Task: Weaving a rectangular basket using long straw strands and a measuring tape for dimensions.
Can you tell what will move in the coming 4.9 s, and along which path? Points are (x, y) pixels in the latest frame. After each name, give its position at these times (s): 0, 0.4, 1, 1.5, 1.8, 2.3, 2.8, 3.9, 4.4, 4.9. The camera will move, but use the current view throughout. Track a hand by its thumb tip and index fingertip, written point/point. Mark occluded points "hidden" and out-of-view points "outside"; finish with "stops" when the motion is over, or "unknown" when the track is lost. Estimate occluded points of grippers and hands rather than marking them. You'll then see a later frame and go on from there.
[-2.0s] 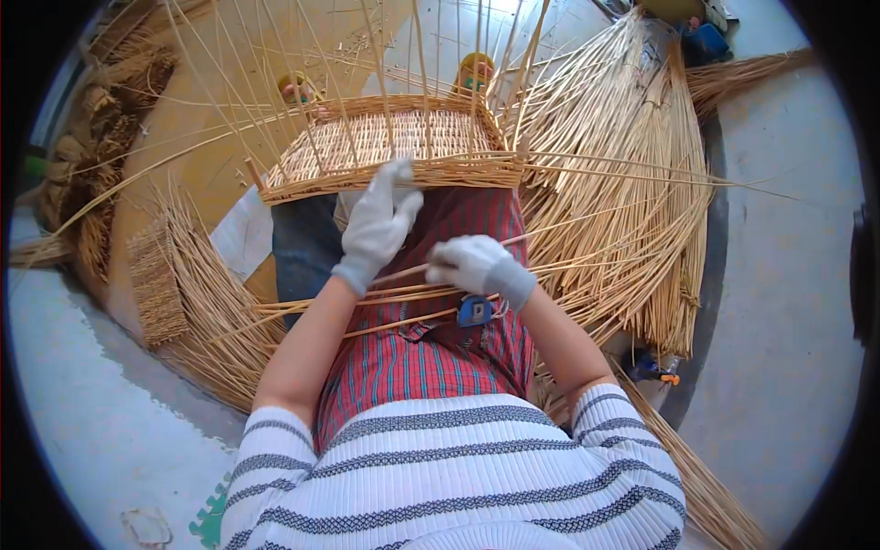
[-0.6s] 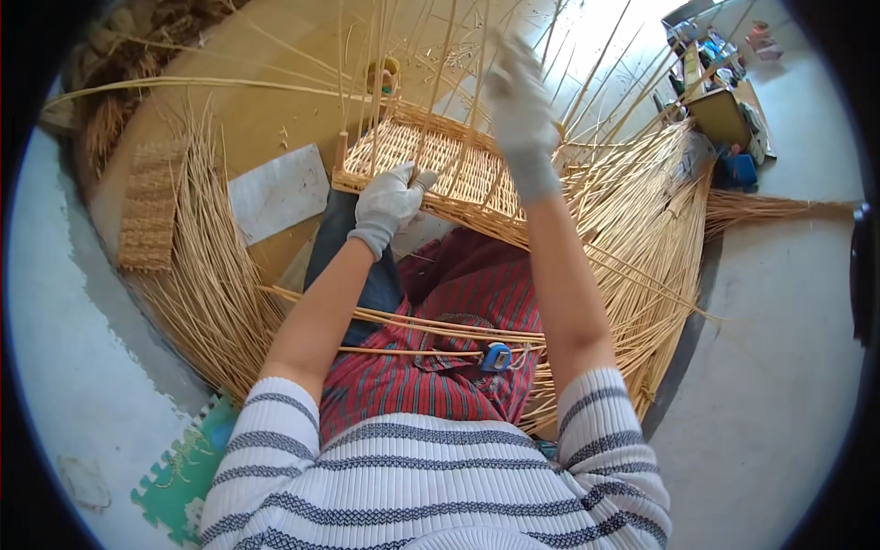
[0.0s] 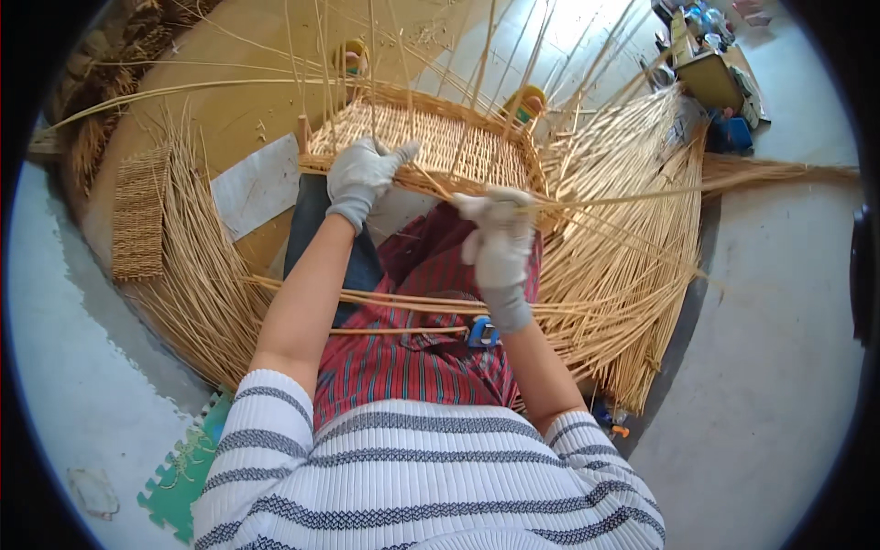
rectangular woven straw basket: (419, 151) (425, 147) (427, 150) (431, 154) (428, 150) (440, 152) (428, 151) (442, 150) (436, 143) (447, 150)
long straw strand: (550, 205) (560, 199) (596, 212) (641, 216) (572, 210) hidden hidden hidden hidden hidden
long straw strand: hidden hidden hidden hidden hidden (320, 86) (482, 184) (509, 196) outside (402, 88)
left hand: (419, 152)/(380, 167) (460, 170)/(453, 167) (487, 157)/(446, 136) (526, 190)/(517, 193) (532, 197)/(526, 195) (312, 132)/(306, 128) (319, 134)/(318, 129) (362, 136)/(355, 133) (367, 143)/(367, 150) (365, 137)/(366, 141)
right hand: (508, 188)/(501, 178) (540, 183)/(549, 176) (562, 211)/(558, 197) (588, 179)/(603, 177) (575, 196)/(581, 196) (311, 119)/(329, 84) (451, 161)/(442, 160) (474, 186)/(473, 186) (388, 61)/(393, 9) (380, 148)/(418, 92)

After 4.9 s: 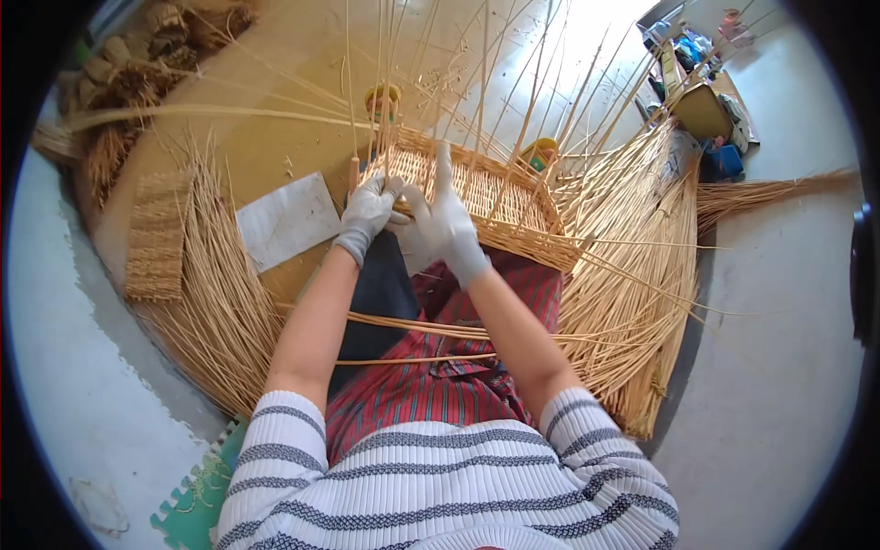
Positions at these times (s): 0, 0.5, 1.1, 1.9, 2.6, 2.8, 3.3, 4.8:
rectangular woven straw basket: (470, 195) (462, 196) (452, 190) (455, 196) (459, 202) stops
blue tape measure: (509, 360) (509, 360) (509, 360) (509, 360) (509, 360) (509, 360) (522, 406) hidden
long straw strand: (441, 137) (525, 231) (507, 89) (590, 259) hidden hidden hidden hidden
long straw strand: hidden hidden hidden hidden hidden (452, 331) (424, 327) (420, 227)
left hand: (400, 180)/(400, 184) (407, 177)/(397, 159) (460, 197)/(449, 204) (511, 202)/(501, 188) (494, 233)/(493, 207) (406, 298)/(408, 281) (321, 319)/(322, 300) (282, 242)/(289, 213)
right hand: (419, 192)/(456, 143) (489, 225)/(482, 217) (487, 139)/(505, 94) (580, 236)/(587, 226) (528, 251)/(556, 209) (512, 320)/(518, 287) (513, 389)/(506, 371) (409, 310)/(407, 274)

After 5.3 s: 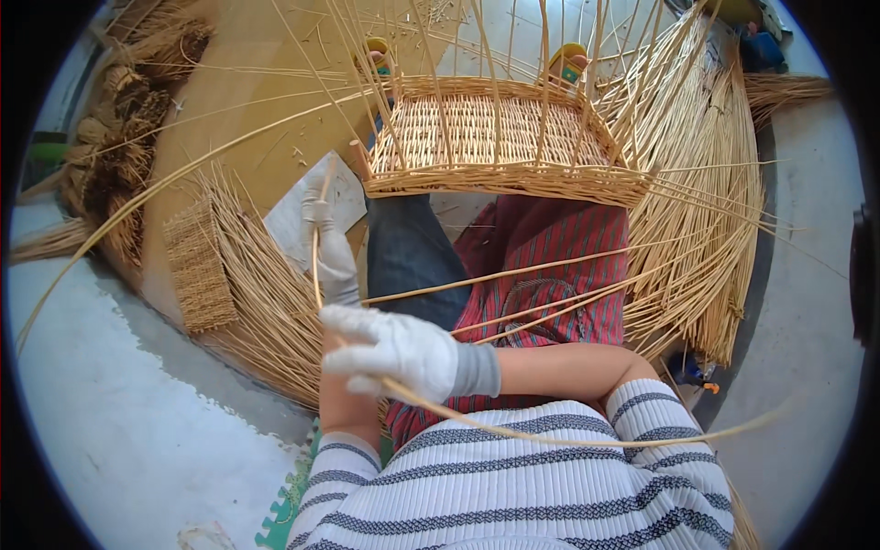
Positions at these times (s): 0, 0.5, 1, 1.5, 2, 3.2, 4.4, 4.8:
rectangular woven straw basket: (498, 137) (498, 137) (499, 140) (492, 139) (508, 139) (491, 130) (475, 135) (475, 134)
long straw strand: (406, 393) (430, 342) (453, 335) (543, 160) (351, 51) (533, 46) (561, 19) (640, 96)
left hand: (339, 200)/(327, 181) (367, 181)/(370, 161) (339, 122)/(363, 161) (317, 122)/(368, 157) (397, 169)/(380, 163) (466, 154)/(456, 159) (532, 146)/(523, 158) (520, 146)/(502, 142)
right hand: (355, 386)/(333, 358) (369, 315)/(368, 304) (391, 301)/(407, 307) (497, 162)/(503, 156) (386, 79)/(373, 39) (526, 95)/(536, 56) (563, 87)/(576, 36) (606, 99)/(644, 65)

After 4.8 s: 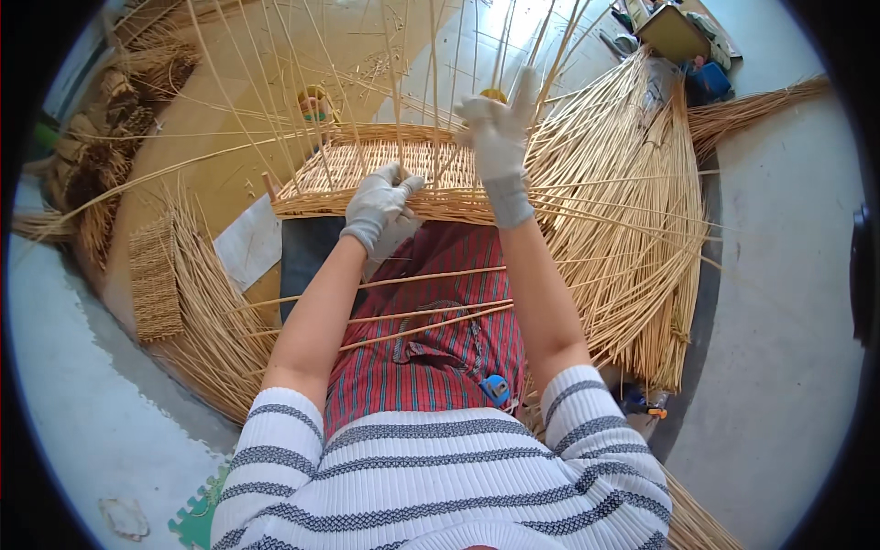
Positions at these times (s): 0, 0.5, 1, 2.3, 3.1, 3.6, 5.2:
rectangular woven straw basket: (392, 172) (403, 176) (406, 181) (418, 192) (419, 162) (404, 169) (421, 148)
long straw strand: (516, 117) (544, 126) (585, 150) hidden hidden hidden hidden
left hand: (414, 175)/(402, 173) (489, 181)/(479, 191) (494, 227)/(506, 162) (472, 142)/(467, 138) (499, 174)/(488, 123) (499, 351)/(509, 269) (327, 116)/(320, 100)
right hand: (478, 123)/(520, 88) (558, 133)/(564, 122) (598, 138)/(601, 134) (497, 182)/(529, 166) (522, 227)/(526, 218) (598, 104)/(604, 87) (500, 149)/(533, 149)

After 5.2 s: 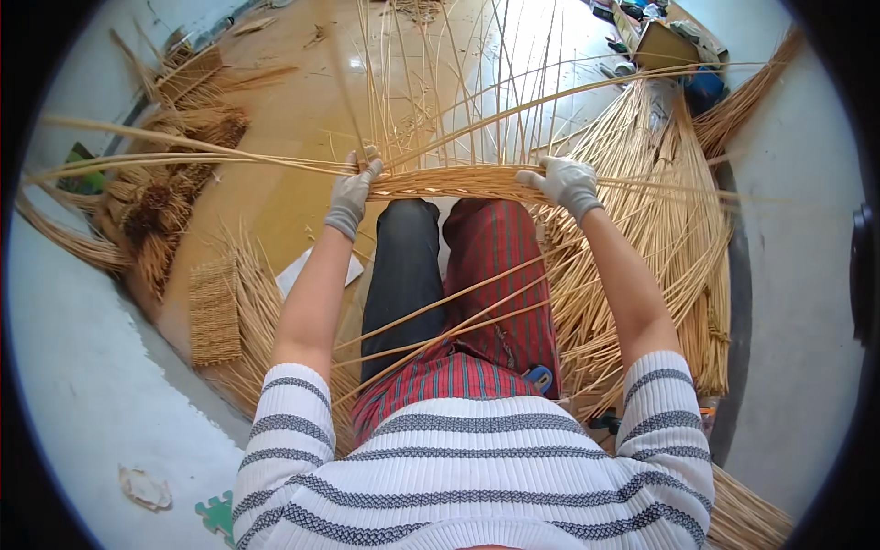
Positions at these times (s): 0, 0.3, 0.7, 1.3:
left hand: (380, 160)/(373, 150) (373, 166)/(367, 155) (373, 184)/(365, 173) (419, 211)/(404, 177)
right hand: (517, 174)/(545, 172) (507, 185)/(539, 183) (507, 187)/(533, 176) (434, 213)/(451, 167)

